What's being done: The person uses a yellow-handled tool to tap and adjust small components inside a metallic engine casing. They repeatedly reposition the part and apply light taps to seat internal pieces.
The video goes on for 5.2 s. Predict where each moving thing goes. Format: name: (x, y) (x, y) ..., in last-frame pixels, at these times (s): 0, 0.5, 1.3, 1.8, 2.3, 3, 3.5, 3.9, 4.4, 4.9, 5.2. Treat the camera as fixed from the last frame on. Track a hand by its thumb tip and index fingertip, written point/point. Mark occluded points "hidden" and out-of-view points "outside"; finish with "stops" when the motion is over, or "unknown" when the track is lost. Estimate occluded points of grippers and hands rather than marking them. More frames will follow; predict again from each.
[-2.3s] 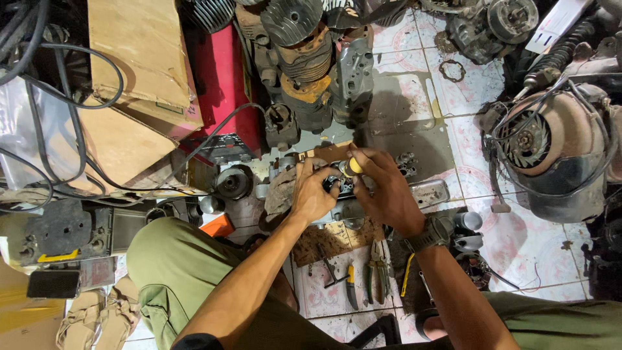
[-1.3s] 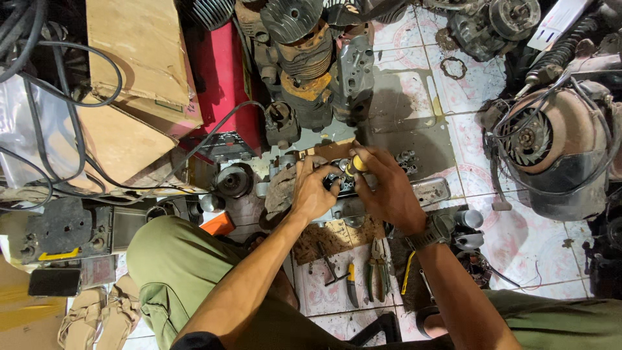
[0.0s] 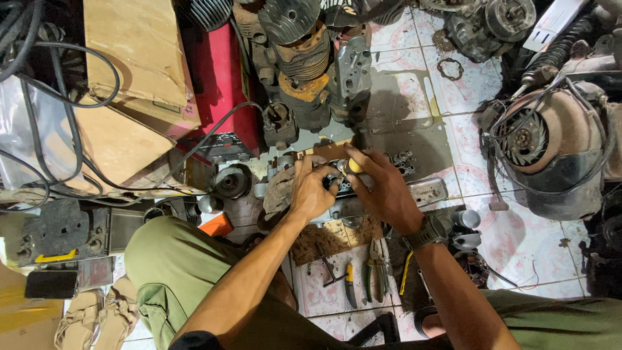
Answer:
yellow-handled screwdriver: (354, 166) (355, 165) (354, 167) (357, 164) (356, 165) (455, 172) (493, 216) (488, 220) (501, 217) stops
left hand: (336, 185)/(336, 177) (334, 186)/(336, 178) (336, 185)/(336, 176) (335, 185)/(336, 177) (335, 184)/(337, 177) (404, 214)/(401, 205) (415, 240)/(412, 240) (399, 248)/(394, 246) (395, 234)/(390, 232) (388, 231)/(383, 229) (384, 225)/(377, 222)
right hand: (351, 175)/(343, 144) (350, 174)/(344, 140) (347, 181)/(343, 149) (350, 173)/(344, 145) (346, 174)/(348, 141) (449, 181)/(463, 145) (486, 218)/(495, 202) (481, 222)/(489, 209) (493, 221)/(503, 207) (491, 215)/(504, 201) (495, 214)/(507, 201)

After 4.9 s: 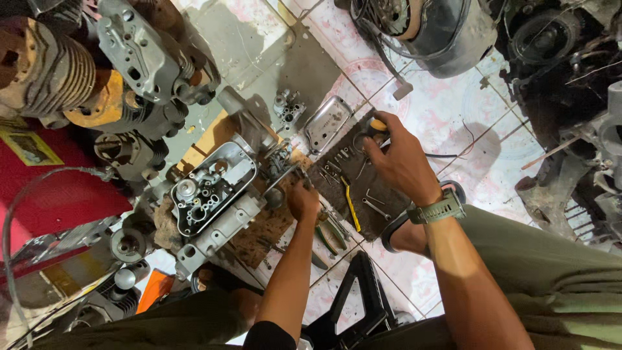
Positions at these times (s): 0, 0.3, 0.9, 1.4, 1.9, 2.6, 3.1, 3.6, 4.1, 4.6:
yellow-handled screwdriver: (376, 129) (375, 134) (243, 168) (201, 185) (179, 181) (175, 173) (179, 188) (180, 192) (179, 195) (174, 196)
left hand: (311, 185)/(307, 185) (301, 185)/(295, 184) (298, 253)/(301, 231) (135, 233)/(132, 210) (160, 214)/(162, 198) (174, 203)/(180, 187) (176, 211)/(188, 201) stops
right hand: (368, 140)/(376, 112) (366, 142)/(375, 113) (234, 193)/(224, 131) (188, 211)/(182, 167) (166, 201)/(170, 163) (163, 191)/(166, 163) (165, 207)/(172, 176) (172, 214)/(172, 183) (173, 217)/(179, 188) (164, 208)/(166, 185)

